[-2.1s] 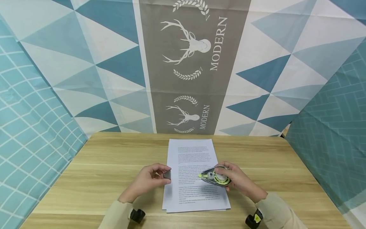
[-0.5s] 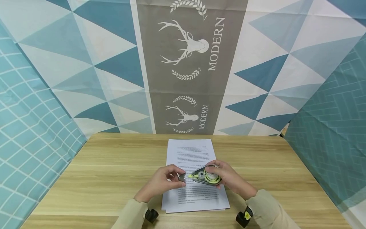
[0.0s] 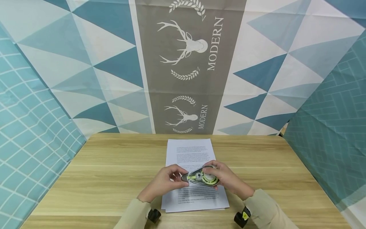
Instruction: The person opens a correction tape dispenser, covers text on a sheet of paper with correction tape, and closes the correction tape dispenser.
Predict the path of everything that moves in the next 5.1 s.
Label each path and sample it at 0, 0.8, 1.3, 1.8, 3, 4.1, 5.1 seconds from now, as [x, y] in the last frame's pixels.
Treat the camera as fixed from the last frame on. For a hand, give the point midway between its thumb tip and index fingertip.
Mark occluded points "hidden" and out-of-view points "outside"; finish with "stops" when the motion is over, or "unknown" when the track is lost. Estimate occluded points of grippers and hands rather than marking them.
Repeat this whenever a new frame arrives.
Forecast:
yellow-green correction tape dispenser: [203, 177] [202, 178] [201, 179] [201, 179] [213, 173] [221, 167] [228, 165]
small gray dispenser cap: [185, 177] [186, 178] [186, 178] [186, 179] [197, 168] [207, 159] [214, 155]
left hand: [185, 182] [186, 182] [187, 182] [186, 183] [180, 188] [176, 199] [175, 200]
right hand: [200, 171] [199, 171] [198, 172] [198, 173] [212, 166] [222, 162] [231, 159]

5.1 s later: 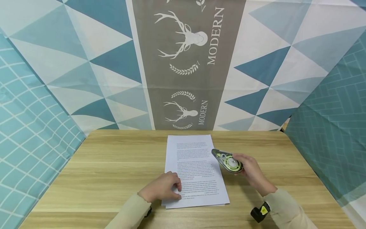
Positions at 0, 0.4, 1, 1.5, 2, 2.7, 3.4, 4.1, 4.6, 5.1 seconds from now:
yellow-green correction tape dispenser: [228, 162] [236, 160] [242, 157] [246, 156] [248, 155] [247, 153] [245, 154] [247, 154] stops
small gray dispenser cap: [214, 152] [222, 149] [230, 146] [235, 144] [238, 144] [241, 143] stops
right hand: [231, 156] [238, 155] [246, 152] [251, 153] [253, 154] [254, 153] [251, 153] [252, 155] stops

